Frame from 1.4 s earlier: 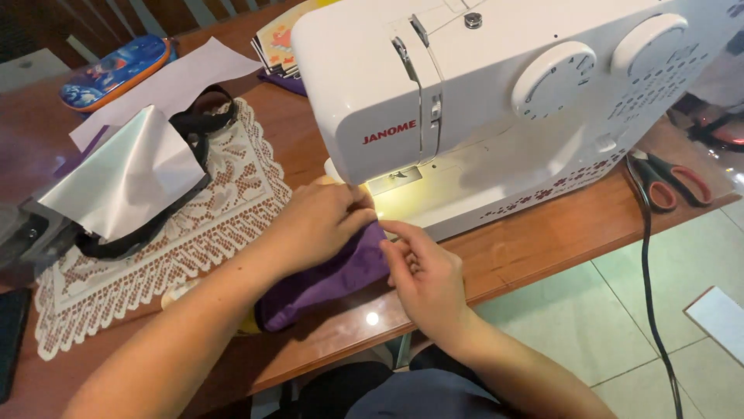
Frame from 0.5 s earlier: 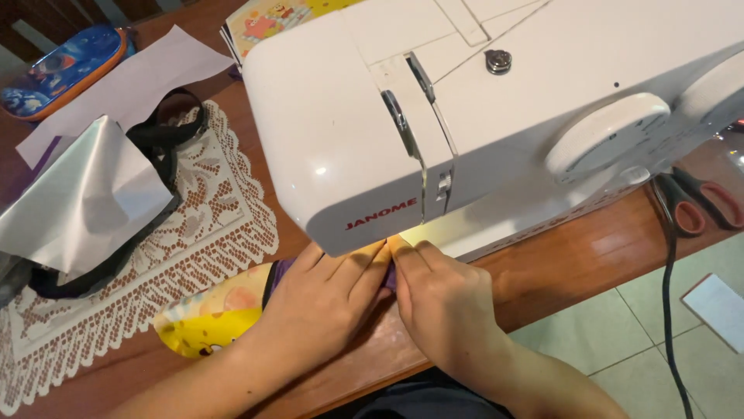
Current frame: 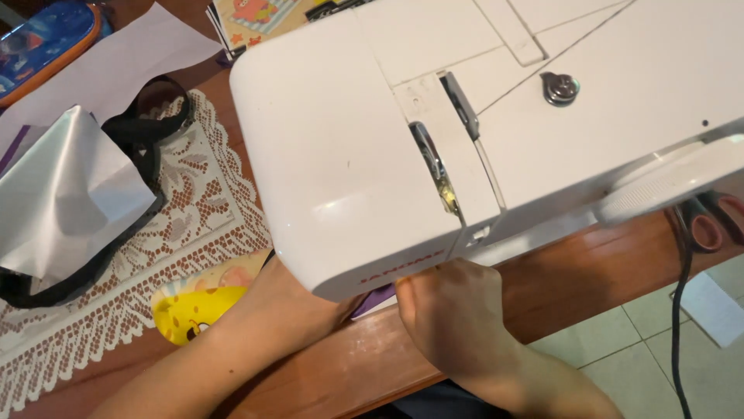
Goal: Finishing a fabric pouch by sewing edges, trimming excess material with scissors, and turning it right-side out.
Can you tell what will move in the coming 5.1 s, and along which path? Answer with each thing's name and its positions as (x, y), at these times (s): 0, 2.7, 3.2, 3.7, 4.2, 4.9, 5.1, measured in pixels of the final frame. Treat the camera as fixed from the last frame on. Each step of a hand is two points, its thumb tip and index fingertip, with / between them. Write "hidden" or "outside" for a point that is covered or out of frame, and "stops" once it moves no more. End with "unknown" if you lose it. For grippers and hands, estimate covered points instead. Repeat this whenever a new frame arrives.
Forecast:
yellow cartoon fabric pouch with purple lining: (250, 285) (251, 280) (254, 274) (257, 275) (258, 273) (252, 263) (253, 261)
left hand: (372, 269)/(372, 257) (366, 281)/(368, 270) (351, 273)/(340, 287) (359, 281)/(366, 280) (361, 278)/(363, 276) (357, 265)/(354, 262) (357, 263)/(352, 259)
right hand: (412, 277)/(433, 308) (686, 212)/(699, 207) (656, 214)/(641, 234) (659, 207)/(642, 229) (658, 206)/(651, 219) (653, 206)/(652, 213) (653, 210)/(655, 213)

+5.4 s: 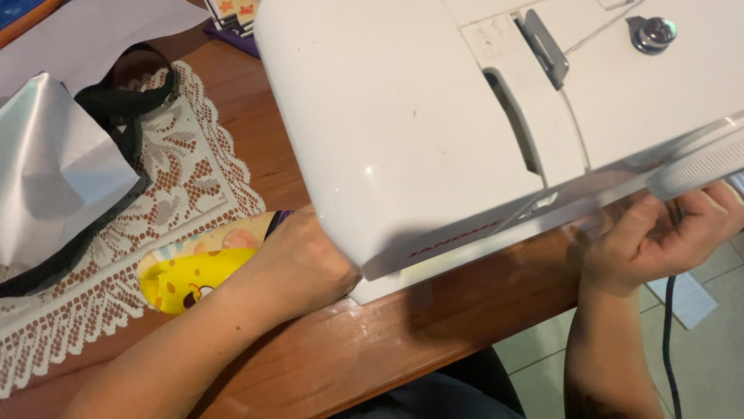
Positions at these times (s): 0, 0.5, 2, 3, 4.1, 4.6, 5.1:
yellow cartoon fabric pouch with purple lining: (250, 243) (244, 239) (232, 247) (248, 290) (209, 370) (229, 385) (232, 393)
scissors with black and red handles: hidden hidden hidden outside hidden (408, 418) (413, 404)
left hand: (361, 241)/(354, 237) (356, 234)/(343, 231) (355, 218)/(327, 217) (321, 219)/(322, 230) (261, 375)/(276, 354) (286, 402)/(301, 378) (295, 414)/(310, 391)
right hand: (663, 194)/(665, 197) (660, 193)/(664, 195) (665, 212)/(670, 196) (574, 206)/(552, 224) unknown

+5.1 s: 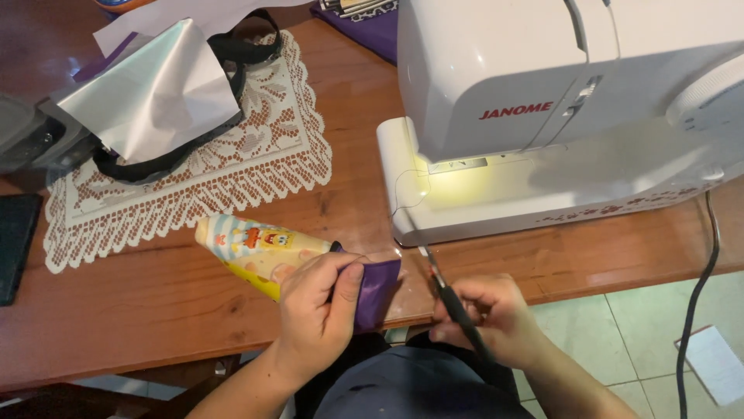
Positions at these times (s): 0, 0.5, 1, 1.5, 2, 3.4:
yellow cartoon fabric pouch with purple lining: (300, 263) (322, 284) (310, 281) (307, 264) (307, 254) (348, 300)
scissors with black and red handles: (446, 293) (456, 285) (458, 297) (484, 274) (422, 341) outside
left hand: (358, 268)/(366, 265) (299, 258)/(313, 258) (381, 364)/(398, 312) (350, 293)/(368, 294) (366, 287)/(384, 282) (310, 376)/(304, 353)
right hand: (430, 338)/(447, 325) (418, 312)/(428, 307) (420, 309)/(431, 307) (432, 306)/(443, 299) (433, 395)/(441, 396) outside

